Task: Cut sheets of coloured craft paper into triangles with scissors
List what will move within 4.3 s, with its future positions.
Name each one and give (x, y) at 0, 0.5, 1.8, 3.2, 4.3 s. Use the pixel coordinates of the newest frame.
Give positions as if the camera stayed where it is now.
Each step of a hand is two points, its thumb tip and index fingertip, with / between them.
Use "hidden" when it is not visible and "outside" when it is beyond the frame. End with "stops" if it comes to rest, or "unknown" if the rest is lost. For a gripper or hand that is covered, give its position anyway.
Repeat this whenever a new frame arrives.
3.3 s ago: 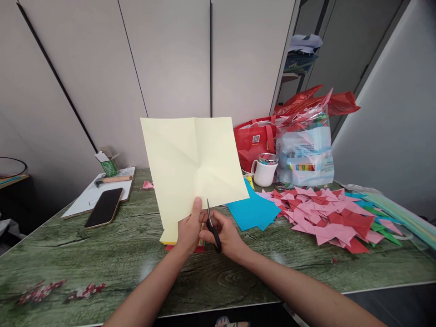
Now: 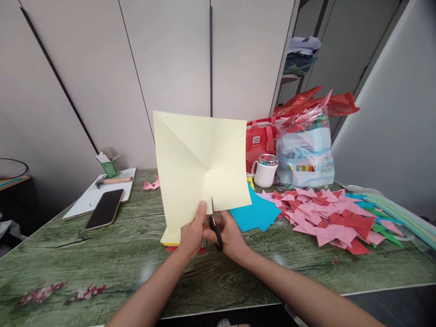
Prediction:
pale yellow paper sheet: (203, 168) (202, 168) (206, 171) (207, 174) (210, 174)
right hand: (202, 236)/(209, 218) (202, 236)/(209, 217) (206, 234)/(199, 210) (204, 230)/(198, 214) (207, 228)/(202, 204)

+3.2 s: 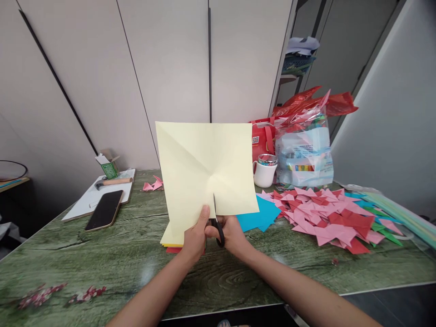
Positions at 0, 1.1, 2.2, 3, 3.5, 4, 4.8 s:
pale yellow paper sheet: (207, 174) (210, 174) hidden hidden (209, 175) (221, 169) (186, 180)
black-handled scissors: (217, 221) (219, 220) (219, 220) (219, 220) (219, 220) (223, 208) (245, 190)
right hand: (204, 231)/(198, 215) (208, 229)/(202, 204) (205, 227)/(200, 211) (204, 226)/(202, 217) (203, 225)/(203, 221) (210, 213)/(216, 207) (234, 187)/(236, 186)

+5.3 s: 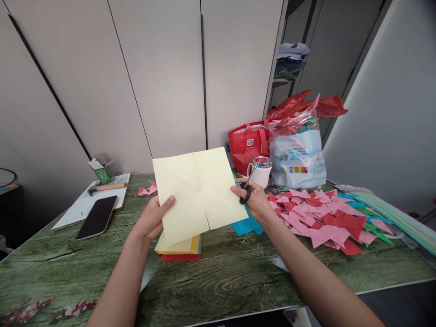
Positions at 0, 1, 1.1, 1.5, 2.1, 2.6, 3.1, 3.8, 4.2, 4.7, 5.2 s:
pale yellow paper sheet: (198, 193) (188, 181) (187, 180) (193, 182) (192, 186) (199, 186) stops
black-handled scissors: (247, 185) (217, 217) stops
left hand: (176, 197)/(181, 193) (176, 195)/(176, 191) (175, 194)/(175, 190) (181, 196)/(181, 193) (180, 196)/(180, 192) (187, 201)/(187, 196) stops
right hand: (233, 188)/(237, 182) (211, 231)/(203, 221) (209, 233)/(202, 224) (209, 232)/(205, 222) (210, 236)/(204, 223) (209, 236)/(204, 218) (208, 238)/(204, 219) (206, 237)/(204, 221) (205, 235)/(204, 220) (205, 235)/(204, 221) (205, 235)/(206, 223)

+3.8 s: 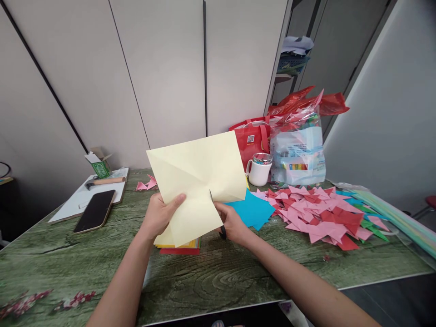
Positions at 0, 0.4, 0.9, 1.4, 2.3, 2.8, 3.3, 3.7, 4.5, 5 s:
pale yellow paper sheet: (199, 182) (199, 181) (199, 182) (198, 182) (199, 182) (202, 185) (202, 185) (202, 185) (200, 193) (200, 194)

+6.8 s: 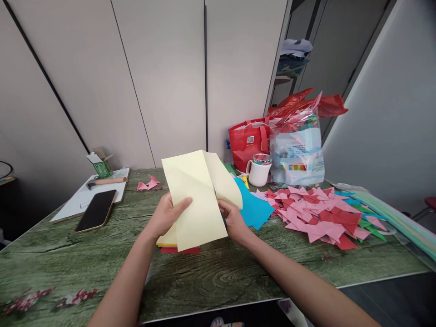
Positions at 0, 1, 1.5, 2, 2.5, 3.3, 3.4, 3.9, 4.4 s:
pale yellow paper sheet: (204, 194) (204, 193) (206, 191) (203, 199) (203, 201) (203, 201) (203, 201) (201, 202) (205, 204)
right hand: (206, 220)/(205, 207) (206, 220)/(206, 210) (207, 218)/(206, 206) (204, 224)/(202, 210) (204, 224)/(202, 211) (204, 223)/(203, 214) (205, 223)/(204, 215) (206, 222)/(204, 216) (205, 222)/(205, 210)

